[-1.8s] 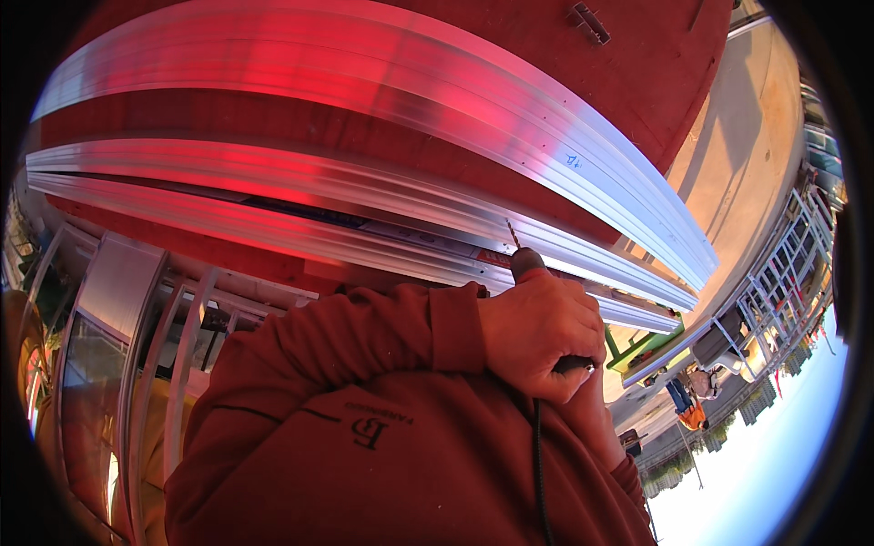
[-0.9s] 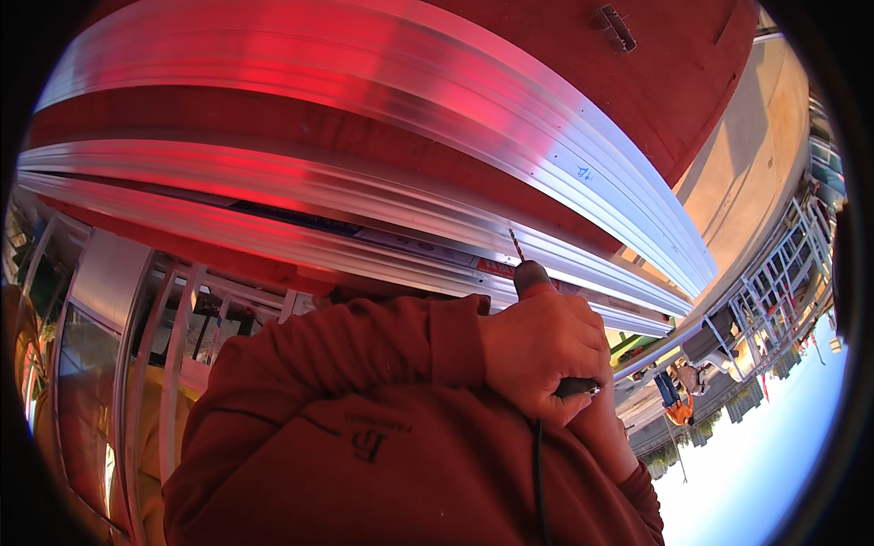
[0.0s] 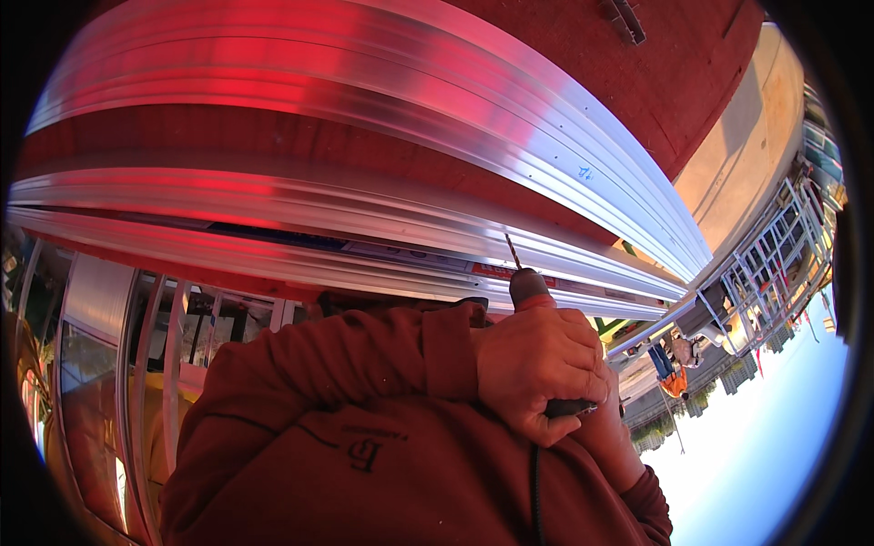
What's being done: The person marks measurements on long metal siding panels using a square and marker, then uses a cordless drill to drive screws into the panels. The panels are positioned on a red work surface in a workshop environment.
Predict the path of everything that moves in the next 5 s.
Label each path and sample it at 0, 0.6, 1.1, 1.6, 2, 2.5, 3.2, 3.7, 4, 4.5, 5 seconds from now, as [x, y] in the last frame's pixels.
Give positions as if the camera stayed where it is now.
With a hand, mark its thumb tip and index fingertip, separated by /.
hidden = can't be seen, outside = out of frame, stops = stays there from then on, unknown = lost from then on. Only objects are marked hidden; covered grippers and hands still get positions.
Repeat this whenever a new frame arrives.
green and red cordless drill: [534, 298] [526, 287] [528, 286] [527, 286] [528, 287] [528, 286] [529, 285] [529, 285] [527, 283] [545, 367] [548, 352]
long ribbed aluminum panel: [376, 66] [376, 66] [376, 66] [376, 66] [376, 66] [376, 66] [376, 66] [376, 66] [376, 66] [376, 66] [331, 69]
left hand: [564, 421]/[601, 396] [560, 401]/[590, 381] [566, 406]/[597, 377] [566, 409]/[594, 379] [567, 409]/[595, 380] [568, 406]/[596, 377] [569, 405]/[598, 377] [569, 406]/[595, 377] [566, 398]/[595, 370] [564, 392]/[587, 354] [464, 95]/[461, 35]
right hand: [542, 383]/[555, 358] [537, 370]/[547, 353] [531, 369]/[542, 343] [532, 369]/[543, 345] [534, 369]/[545, 347] [537, 366]/[549, 350] [532, 372]/[549, 338] [531, 377]/[549, 336] [532, 371]/[549, 329] [518, 389]/[538, 342] [517, 393]/[535, 370]

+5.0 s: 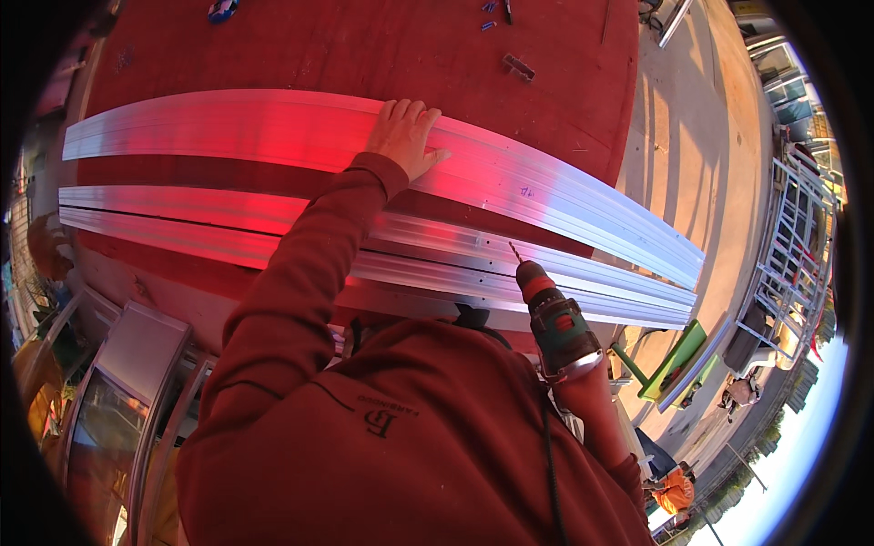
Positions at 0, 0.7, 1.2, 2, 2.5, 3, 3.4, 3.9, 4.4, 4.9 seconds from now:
green and red cordless drill: [554, 321] [523, 287] [525, 290] [499, 252] [498, 252] [497, 252] [496, 252] [495, 252] [495, 251] [499, 263]
long ribbed aluminum panel: [363, 135] [360, 170] [374, 166] stops
left hand: [443, 149]/[433, 113] [479, 242]/[478, 171] [480, 243]/[480, 172] [533, 305]/[556, 274] [527, 299]/[549, 269] [527, 297]/[548, 270] [522, 299]/[546, 273] [524, 304]/[548, 278] [528, 306]/[551, 276] unknown
right hand: [538, 371]/[549, 343] [520, 328]/[526, 291] [526, 326]/[528, 290] [526, 331]/[534, 301] [524, 332]/[531, 293] [521, 334]/[527, 304] [516, 334]/[526, 300] stops

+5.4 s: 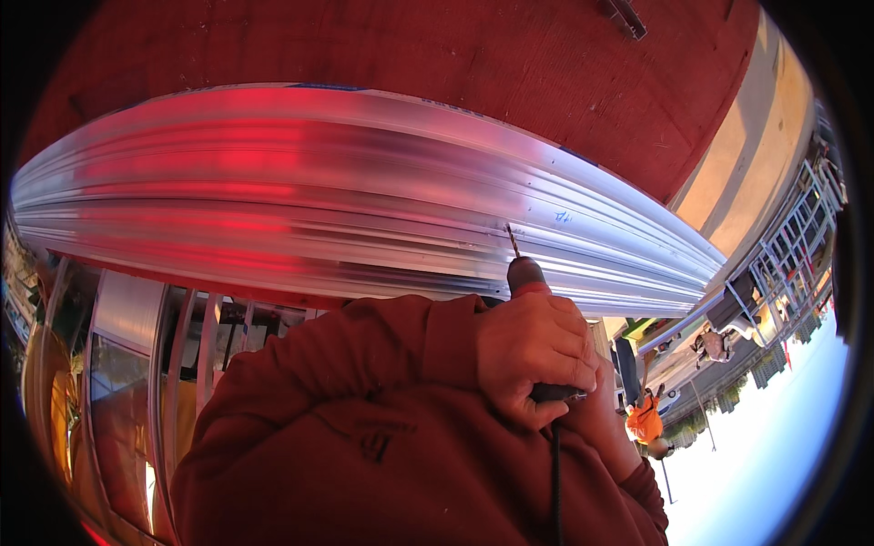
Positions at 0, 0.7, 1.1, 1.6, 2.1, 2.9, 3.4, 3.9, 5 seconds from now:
green and red cordless drill: [530, 285] [526, 291] [554, 299] [551, 273] [551, 273] [554, 275] [553, 275] [553, 271] [553, 281]
left hand: [558, 405]/[590, 386] [556, 406]/[585, 396] [569, 426]/[607, 418] [578, 391]/[613, 379] [580, 392]/[616, 380] [586, 406]/[627, 374] [586, 407]/[626, 373] [583, 406]/[621, 376] [585, 406]/[626, 386]
right hand: [534, 379]/[546, 349] [530, 379]/[543, 352] [548, 390]/[564, 351] [555, 369]/[568, 319] [551, 371]/[560, 341] [559, 372]/[575, 347] [556, 374]/[573, 350] unknown

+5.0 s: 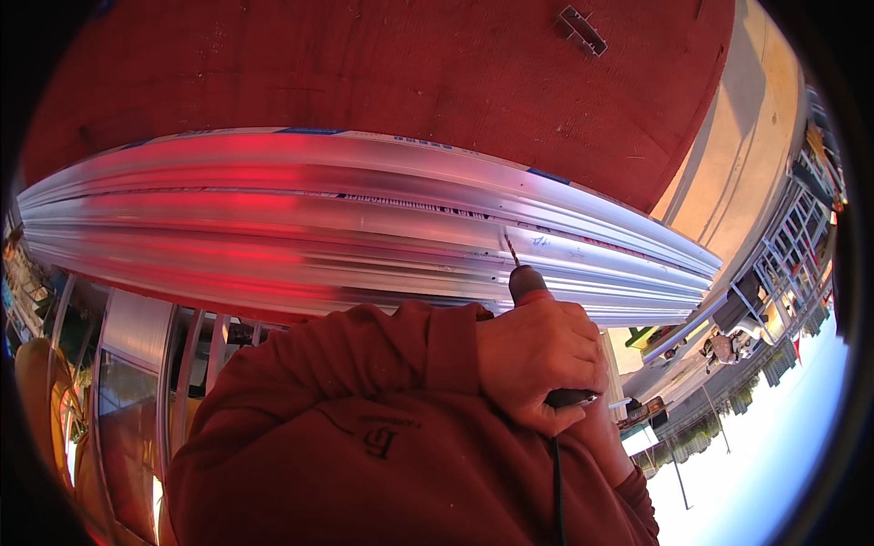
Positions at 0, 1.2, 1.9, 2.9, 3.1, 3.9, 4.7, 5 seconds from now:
green and red cordless drill: [531, 292] [533, 269] [535, 270] [533, 273] [533, 272] [544, 286] [558, 252] [560, 251]
left hand: [565, 409]/[603, 389] [570, 393]/[611, 370] [570, 402]/[611, 371] [568, 407]/[611, 368] [564, 405]/[608, 369] [578, 425]/[619, 398] [602, 382]/[639, 355] [603, 382]/[637, 354]
right hand: [536, 385]/[546, 357] [545, 366]/[557, 326] [548, 363]/[561, 336] [547, 370]/[563, 342] [545, 370]/[561, 344] [548, 373]/[560, 345] [554, 363]/[565, 335] [558, 365]/[569, 336]

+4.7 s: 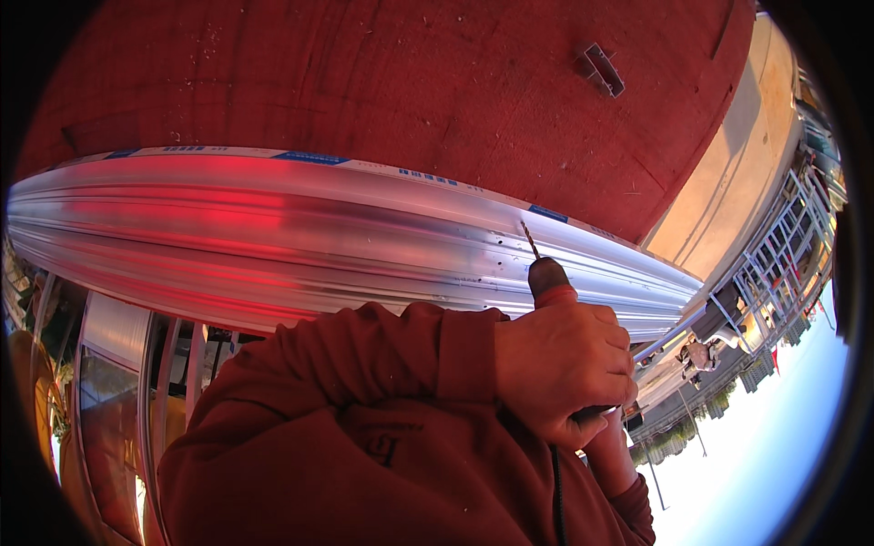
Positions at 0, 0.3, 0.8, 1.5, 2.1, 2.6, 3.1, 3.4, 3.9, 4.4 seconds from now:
green and red cordless drill: [553, 291] [555, 290] [559, 288] [564, 288] [560, 290] [548, 270] [564, 340] [598, 374] [483, 381] [332, 390]
long ribbed aluminum panel: [341, 214] [341, 214] [341, 214] [341, 214] [341, 214] [341, 214] [322, 207] [319, 173] [138, 154] [138, 154]
left hand: [588, 417]/[624, 395] [589, 417]/[622, 395] [595, 416]/[634, 389] [614, 412]/[636, 381] [603, 423]/[638, 385] [588, 392]/[626, 362] [473, 218]/[488, 202] [429, 189]/[441, 146] [330, 288]/[306, 269] [264, 311]/[256, 296]
right hand: [542, 391]/[553, 366] [546, 393]/[557, 367] [561, 397]/[572, 367] [571, 394]/[582, 367] [566, 395]/[580, 359] [562, 374]/[569, 336] [543, 382]/[578, 318] [562, 405]/[573, 384] [466, 403]/[479, 380] [343, 402]/[334, 393]

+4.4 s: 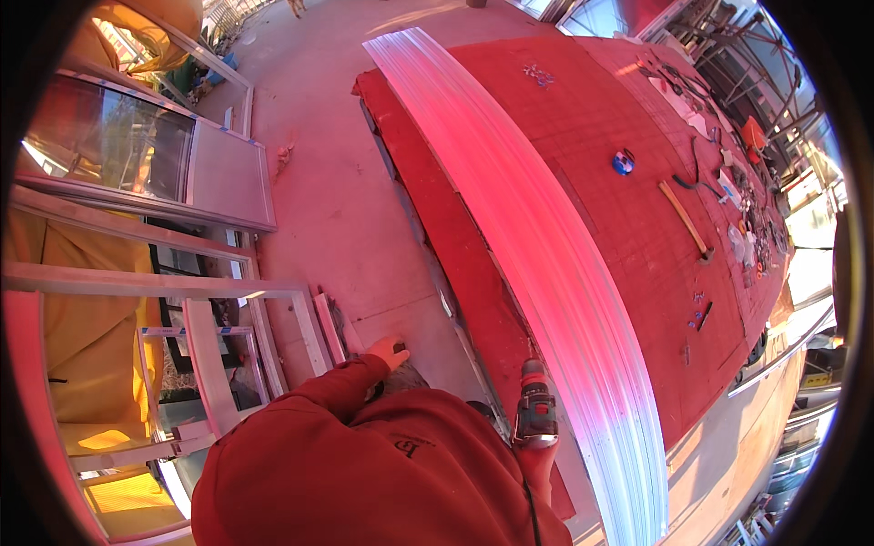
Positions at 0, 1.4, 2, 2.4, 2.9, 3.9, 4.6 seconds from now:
green and red cordless drill: [535, 407] [464, 202] [449, 198] [451, 201] [453, 202] [459, 171] [462, 188]
left hand: [408, 351]/[400, 339] [426, 156]/[438, 138] [450, 205]/[485, 173] [452, 204]/[485, 173] [453, 202]/[486, 176] [455, 153]/[475, 153] [457, 151]/[480, 151]
right hand: [508, 431]/[523, 414] [435, 213]/[451, 206] [419, 202]/[435, 203] [421, 204]/[437, 206] [422, 205]/[439, 207] [443, 191]/[455, 194] [449, 214]/[465, 214]

